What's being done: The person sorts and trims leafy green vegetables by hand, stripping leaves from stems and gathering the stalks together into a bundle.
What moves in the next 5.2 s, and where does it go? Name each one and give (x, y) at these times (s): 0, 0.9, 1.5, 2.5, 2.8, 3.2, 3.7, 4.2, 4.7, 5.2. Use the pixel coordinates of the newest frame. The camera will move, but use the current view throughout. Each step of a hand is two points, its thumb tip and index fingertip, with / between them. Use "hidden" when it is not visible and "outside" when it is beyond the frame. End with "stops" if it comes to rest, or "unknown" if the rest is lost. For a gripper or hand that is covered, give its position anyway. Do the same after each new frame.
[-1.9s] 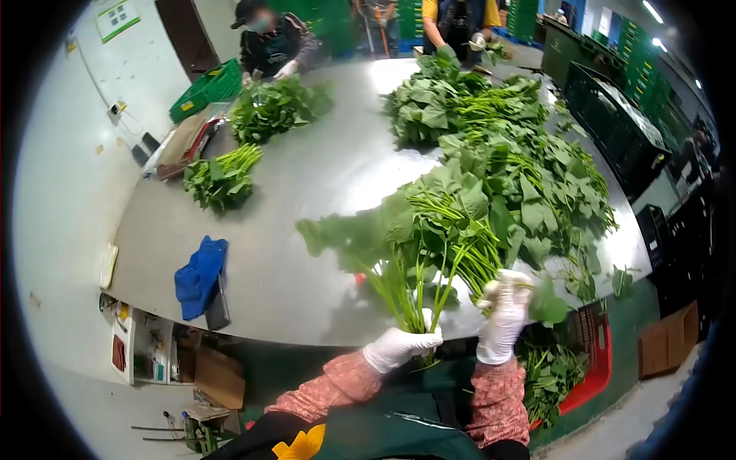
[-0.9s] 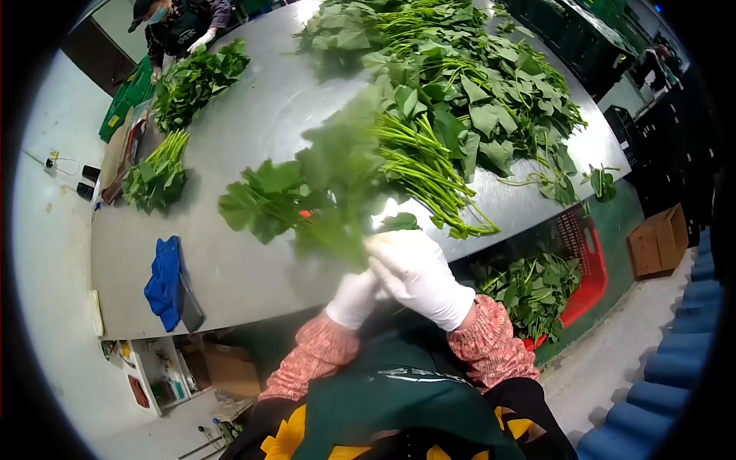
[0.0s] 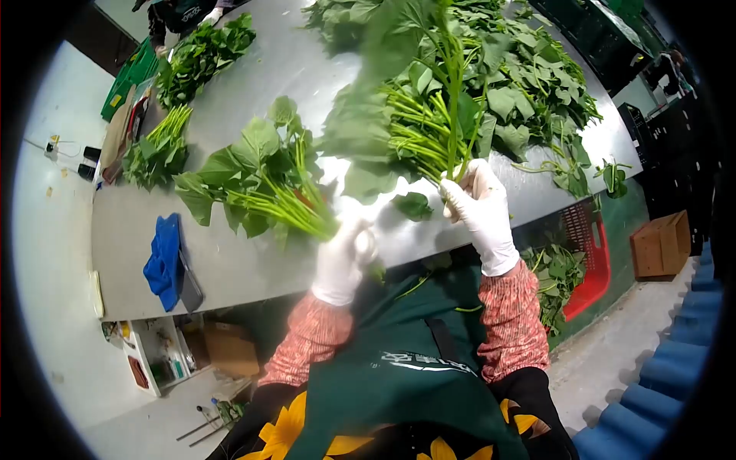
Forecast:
bundle of leafy green stalks: (270, 190) (327, 190) (372, 193) (326, 193) (376, 225) (376, 227) (333, 189) (292, 186) (283, 181) (273, 184)
leafy green sprig: (451, 92) (386, 146) hidden hidden hidden hidden hidden hidden hidden hidden
left hand: (357, 214)/(370, 221) (400, 242)/(407, 234) (421, 290)/(423, 280) (403, 256)/(419, 250) (443, 288)/(445, 255) (447, 309)/(449, 294) (415, 252)/(411, 288) (384, 224)/(377, 259) (365, 220)/(374, 230) (356, 212)/(357, 242)
right hand: (443, 183)/(457, 186) (464, 217)/(455, 200) (421, 262)/(423, 265) (428, 263)/(425, 238) (422, 281)/(421, 262) (413, 308)/(411, 298) (423, 260)/(416, 240) (463, 175)/(461, 163) (480, 133)/(492, 138) (500, 145)/(502, 136)

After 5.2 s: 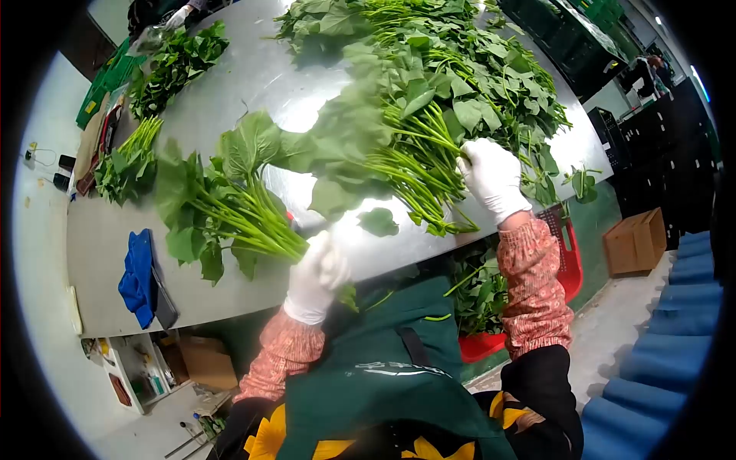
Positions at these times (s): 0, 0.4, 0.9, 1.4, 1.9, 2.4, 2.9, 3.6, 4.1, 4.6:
bundle of leafy green stalks: (239, 207) (242, 208) (267, 194) (270, 201) (247, 225) (262, 212) (244, 196) (267, 203) (289, 211) (278, 202)
leafy green sprig: (428, 121) (453, 77) (335, 174) hidden hidden hidden hidden hidden hidden hidden
leafy green sprig: hidden hidden hidden hidden hidden hidden (447, 84) (480, 85) (417, 188) (344, 168)
left hand: (321, 233)/(322, 263) (328, 233)/(329, 256) (353, 227)/(362, 211) (355, 236)/(364, 227) (368, 254)/(376, 255) (354, 247)/(364, 255) (330, 235)/(339, 242) (349, 238)/(358, 247) (360, 239)/(364, 236) (345, 239)/(349, 235)
right hand: (465, 160)/(467, 151) (447, 165)/(454, 158) (379, 236)/(376, 242) (542, 224)/(523, 208) outside (455, 411)/(430, 371) (481, 140)/(482, 137) (499, 164)/(483, 145) (390, 253)/(389, 249) (496, 231)/(484, 219)

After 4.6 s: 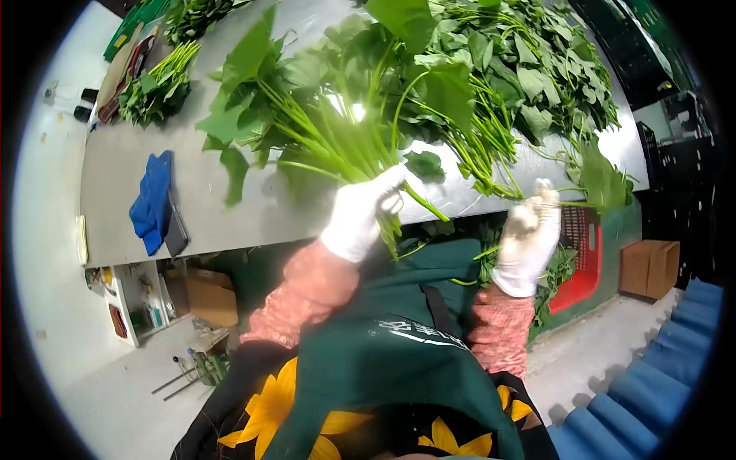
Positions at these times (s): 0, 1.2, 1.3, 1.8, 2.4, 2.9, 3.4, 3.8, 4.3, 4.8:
bundle of leafy green stalks: (328, 121) (325, 135) (340, 140) (371, 119) (302, 111) (301, 116) (295, 133) (310, 134) (290, 132) (303, 132)
leafy green sprig: hidden hidden hidden hidden hidden (454, 98) (357, 146) (370, 154) (353, 153) hidden
left hand: (396, 173)/(400, 170) (405, 238)/(437, 211) (406, 236)/(425, 226) (436, 241)/(438, 236) (379, 160)/(388, 167) (379, 164)/(389, 168) (371, 170)/(384, 170) (378, 166)/(389, 167) (362, 159)/(373, 165) (372, 183)/(381, 182)
right hand: (553, 199)/(542, 185) (419, 253)/(413, 229) (415, 255)/(408, 228) (425, 219)/(422, 198) (518, 130)/(520, 123) (490, 149)/(482, 149) (415, 223)/(413, 217) (507, 237)/(531, 202) (554, 214)/(531, 194) (406, 214)/(404, 186)

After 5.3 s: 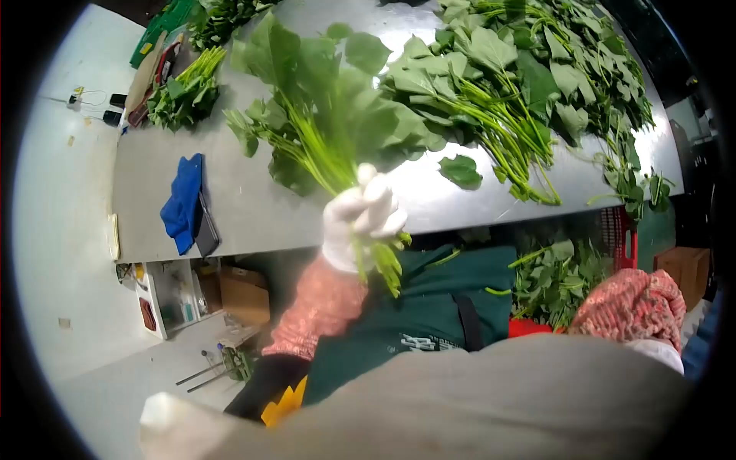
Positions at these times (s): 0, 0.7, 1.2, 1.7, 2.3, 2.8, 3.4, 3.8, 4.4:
bundle of leafy green stalks: (322, 132) (269, 134) (316, 121) (330, 117) (359, 143) (361, 137) (222, 124) (257, 128) (261, 129)
leafy green sprig: hidden hidden (554, 73) (603, 61) (499, 114) hidden hidden hidden hidden
left hand: (368, 193)/(356, 187) (360, 192)/(391, 164) (398, 176)/(411, 167) (405, 176)/(416, 176) (438, 190)/(444, 182) (439, 192)/(447, 188) (329, 180)/(343, 170) (338, 189)/(354, 184) (350, 188)/(358, 192)
right hand: (341, 356)/(293, 303) (538, 139)/(535, 125) (575, 140)/(571, 138) (585, 149)/(587, 145) (456, 220)/(463, 214) (537, 200)/(534, 168) (481, 166)/(481, 134) (400, 261)/(414, 259) (543, 222)/(571, 185)

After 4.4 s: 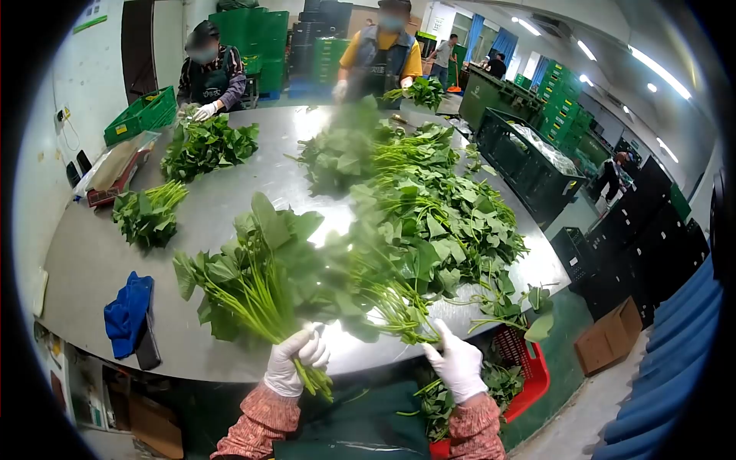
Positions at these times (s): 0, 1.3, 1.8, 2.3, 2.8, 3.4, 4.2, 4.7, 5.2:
bundle of leafy green stalks: (255, 287) (271, 295) (273, 288) (277, 291) (292, 302) (287, 308) (261, 288) (275, 293) (281, 298)
leafy green sprig: hidden (384, 289) (407, 255) (373, 271) (349, 264) hidden hidden hidden hidden
single leaf with stalk: hidden hidden hidden hidden hidden hidden hidden (473, 300) (454, 294)
left hand: (305, 330)/(310, 333) (301, 320)/(306, 321) (306, 322)/(313, 321) (321, 326)/(328, 322) (332, 335)/(341, 331) (340, 340)/(344, 328) (324, 324)/(320, 332) (326, 328)/(320, 340) (325, 331)/(325, 338)
right hand: (424, 348)/(439, 321) (401, 325)/(400, 317) (405, 308)/(403, 303) (374, 336)/(375, 333) (355, 352)/(362, 353) (367, 345)/(366, 341) (420, 309)/(425, 308) (450, 312)/(449, 310) (411, 332)/(415, 320)

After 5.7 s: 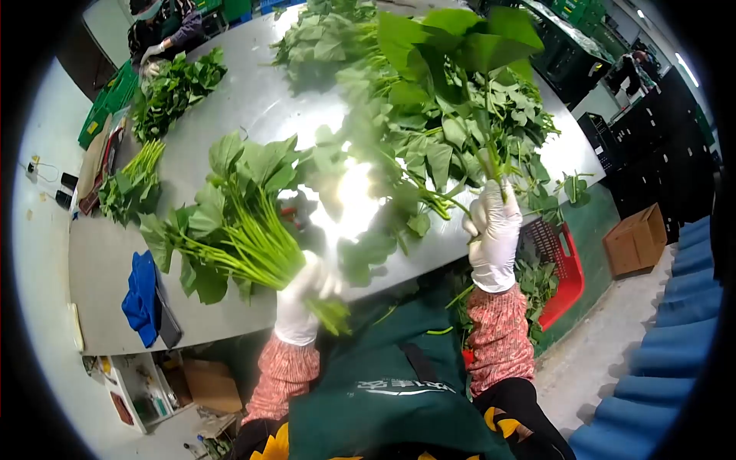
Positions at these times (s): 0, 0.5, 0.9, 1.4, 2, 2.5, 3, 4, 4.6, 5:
bundle of leafy green stalks: (241, 230) (233, 224) (198, 223) (206, 238) (202, 239) (198, 240) (193, 242) (212, 162) (234, 184) (261, 212)
leafy green sprig: (471, 86) (450, 73) outside (410, 125) (406, 132) (449, 49) (446, 60) hidden (305, 186) (295, 200)
left hand: (311, 260)/(314, 273) (308, 249)/(309, 262) (275, 242)/(273, 258) (265, 255)/(266, 269) (262, 255)/(262, 268) (260, 257)/(260, 274) (260, 260)/(260, 277) (328, 200)/(335, 204) (308, 201)/(315, 197) (301, 239)/(319, 226)
right hand: (493, 185)/(490, 169) (478, 165)/(466, 155) (465, 35)/(454, 25) (446, 190)/(431, 191) (443, 191)/(430, 193) (479, 121)/(466, 111) (451, 157)/(447, 126) (452, 250)/(450, 247) (458, 250)/(458, 225) (359, 270)/(351, 247)

